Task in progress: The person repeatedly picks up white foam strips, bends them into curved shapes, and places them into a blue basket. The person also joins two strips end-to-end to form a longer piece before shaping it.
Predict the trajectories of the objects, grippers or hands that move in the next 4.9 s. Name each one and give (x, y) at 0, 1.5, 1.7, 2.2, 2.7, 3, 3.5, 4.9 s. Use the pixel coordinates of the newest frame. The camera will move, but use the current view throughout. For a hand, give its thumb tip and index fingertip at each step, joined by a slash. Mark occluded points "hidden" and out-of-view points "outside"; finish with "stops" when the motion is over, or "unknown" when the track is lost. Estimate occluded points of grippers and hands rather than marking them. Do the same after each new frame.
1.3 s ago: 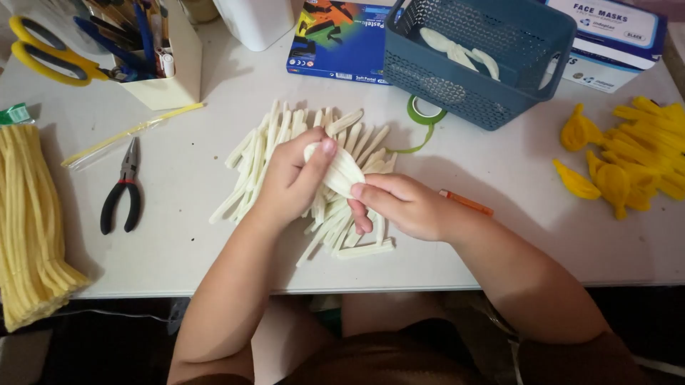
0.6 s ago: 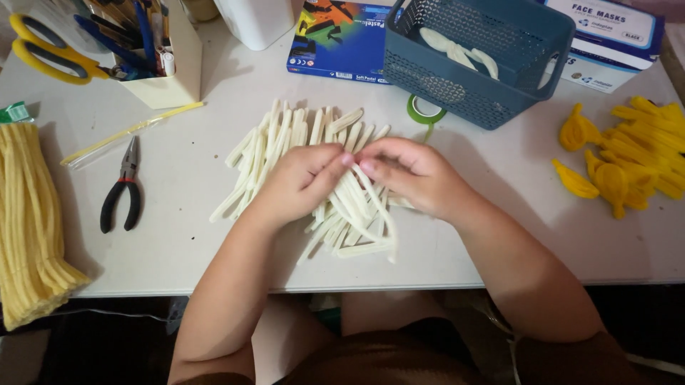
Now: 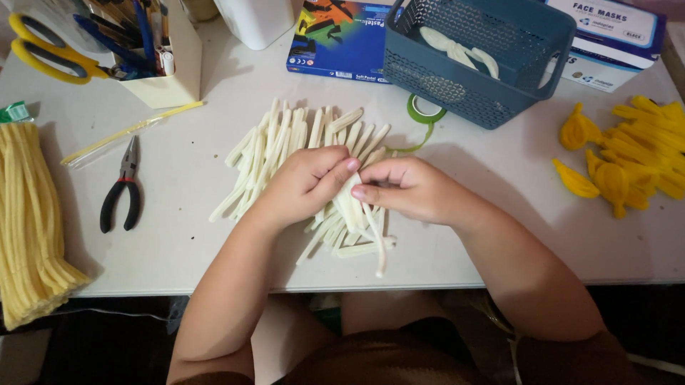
white pipe-cleaner petal: (351, 201) (357, 165) (356, 164) (345, 170) (342, 164) (342, 161) (339, 158) (333, 163)
left hand: (357, 161)/(337, 183) (369, 166)/(358, 194) (358, 164)/(341, 186) (350, 153)/(331, 181) (323, 139)/(348, 128) (347, 149)/(358, 144) (362, 164)/(360, 169) (350, 159)/(343, 176)
right hand: (360, 192)/(351, 188) (352, 179)/(350, 206) (355, 175)/(348, 193) (344, 187)/(343, 213) (352, 183)/(349, 209) (353, 180)/(350, 205) (356, 184)/(352, 206) (366, 174)/(356, 153)

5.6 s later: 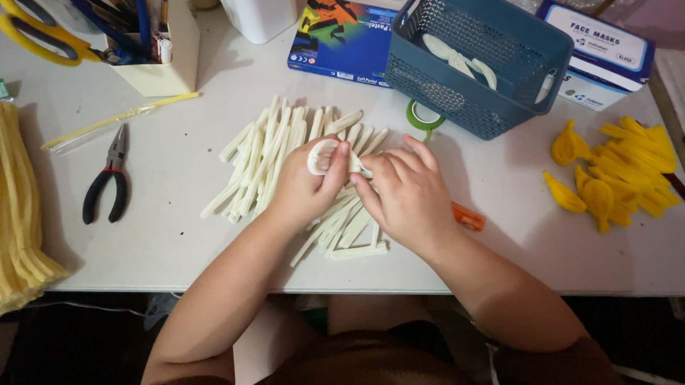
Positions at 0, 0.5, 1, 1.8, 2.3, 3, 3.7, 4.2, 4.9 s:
white pipe-cleaner petal: (331, 158) (328, 159) (326, 152) (327, 155) (332, 148) (329, 162) (332, 155) (330, 158) (310, 180)
left hand: (346, 148)/(340, 172) (346, 151)/(341, 178) (346, 152)/(340, 174) (347, 158)/(344, 173) (315, 133)/(321, 110) (327, 151)/(341, 135) (324, 147)/(335, 131) (324, 153)/(335, 147) (327, 195)/(335, 180)
right hand: (354, 179)/(364, 162) (356, 179)/(360, 171) (356, 178)/(361, 176) (351, 179)/(360, 170) (361, 172)/(366, 168) (358, 183)/(357, 184) (363, 176)/(363, 179) (361, 176)/(366, 178) (345, 206)/(349, 199)

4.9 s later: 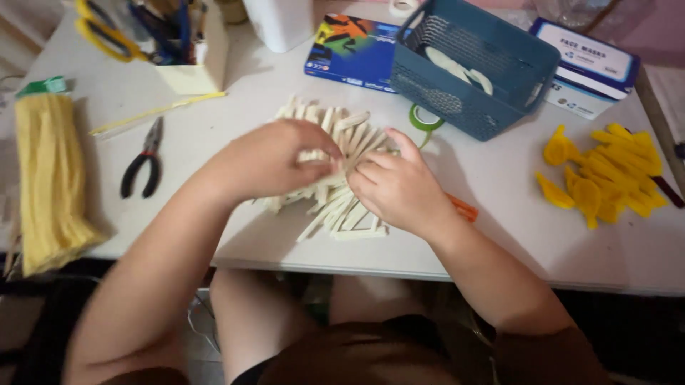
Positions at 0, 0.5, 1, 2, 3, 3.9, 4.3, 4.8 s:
white pipe-cleaner petal: (319, 158) (341, 208) (347, 237) (367, 272) (339, 245) (368, 273) (345, 283) (366, 278)
left hand: (334, 169)/(342, 158) (338, 210)/(337, 211) (336, 243)/(330, 246) (355, 292)/(344, 290) (356, 248)/(363, 256) (370, 277)/(367, 275) (367, 267)/(366, 273) (368, 286)/(360, 278)
right hand: (351, 183)/(355, 178) (350, 216)/(349, 203) (359, 240)/(359, 231) (378, 254)/(374, 256) (362, 268)/(375, 267) (378, 273)/(386, 272) (386, 292)/(376, 278) (377, 287)/(382, 282)

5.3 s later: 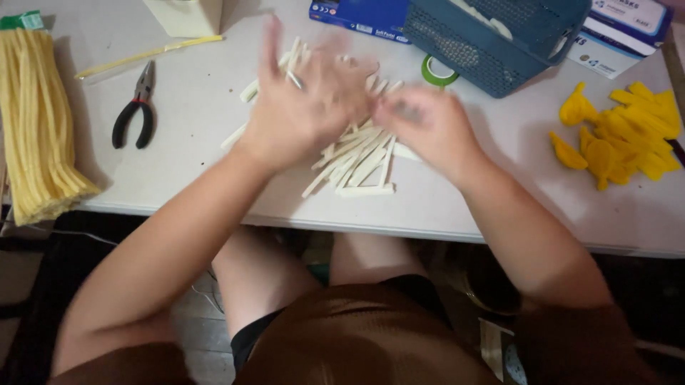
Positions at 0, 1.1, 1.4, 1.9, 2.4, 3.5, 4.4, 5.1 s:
white pipe-cleaner petal: hidden (358, 61) (370, 44) (383, 30) (376, 37) (385, 64) (392, 78) (394, 76)
left hand: (353, 83)/(362, 77) (365, 36)/(349, 60) (335, 8)/(363, 17) (375, 49)/(378, 51) (378, 53)/(380, 45) (380, 84)/(375, 75) (384, 97)/(382, 89) (384, 94)/(382, 86)
right hand: (375, 115)/(375, 112) (368, 89)/(371, 108) (379, 75)/(380, 93) (389, 61)/(384, 77) (382, 67)/(379, 85) (387, 69)/(389, 62) (392, 83)/(391, 72) (389, 71)/(390, 66)

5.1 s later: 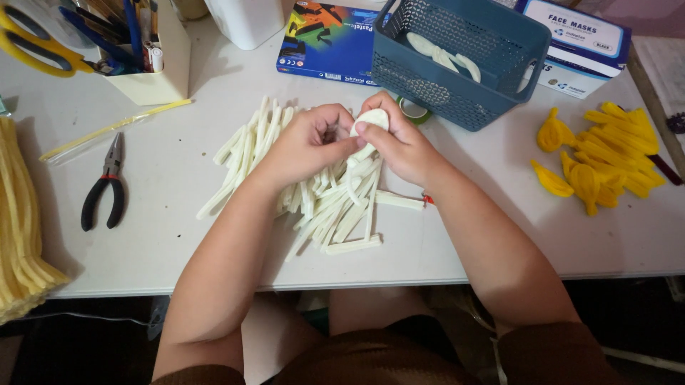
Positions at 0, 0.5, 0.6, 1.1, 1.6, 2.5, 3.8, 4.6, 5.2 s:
white pipe-cleaner petal: (368, 130) (339, 97) (332, 107) (315, 100) (322, 85) (426, 48) stops
long white pipe-cleaner strips: hidden hidden hidden hidden hidden (363, 166) (380, 89) (387, 92) (405, 78)
bunch of short white pipe-cleaner strips: hidden hidden hidden (336, 119) (336, 119) (336, 119) (336, 119) (359, 112) (361, 106)
left hand: (361, 148)/(358, 140) (347, 106)/(342, 104) (338, 103)/(326, 116) (301, 78)/(290, 107) (310, 82)/(302, 102) (308, 115)/(306, 90) (323, 130)/(318, 125) (356, 125)/(354, 126) (340, 112)/(354, 101)
right hand: (363, 123)/(363, 118) (349, 133)/(348, 154) (352, 142)/(350, 164) (359, 121)/(355, 115) (373, 110)/(370, 109) (370, 162)/(371, 162) (376, 111)/(377, 103) (368, 117)/(371, 110) (382, 99)/(384, 97)

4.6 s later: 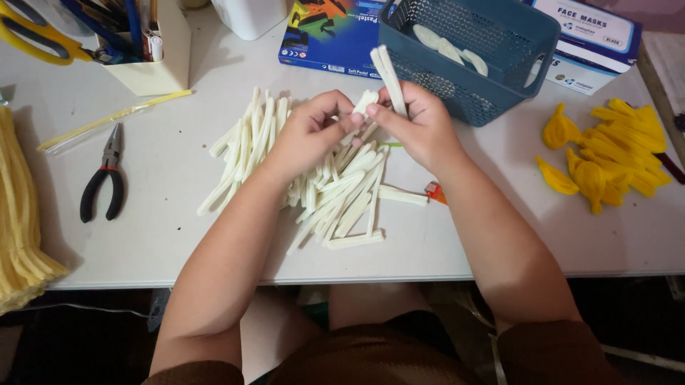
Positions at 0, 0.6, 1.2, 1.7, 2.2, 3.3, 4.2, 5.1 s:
long white pipe-cleaner strips: (392, 86) (410, 72) (388, 70) (378, 96) (384, 110) (386, 118) (381, 104) (362, 98)
bunch of short white pipe-cleaner strips: (363, 106) (365, 99) (337, 105) (338, 96) (343, 99) (360, 111) (344, 136) (341, 161)
left hand: (360, 120)/(357, 120) (343, 106)/(357, 94) (333, 94)/(343, 98) (333, 95)/(353, 97) (343, 103)/(348, 105) (350, 109)/(356, 112) (352, 114)/(362, 119) (365, 143)/(370, 150)
right hand: (371, 111)/(375, 104) (386, 93)/(388, 91) (393, 87)/(383, 85) (379, 103)/(376, 101) (382, 113)/(381, 111) (378, 115)/(380, 113) (368, 113)/(372, 107) (380, 124)/(379, 117)

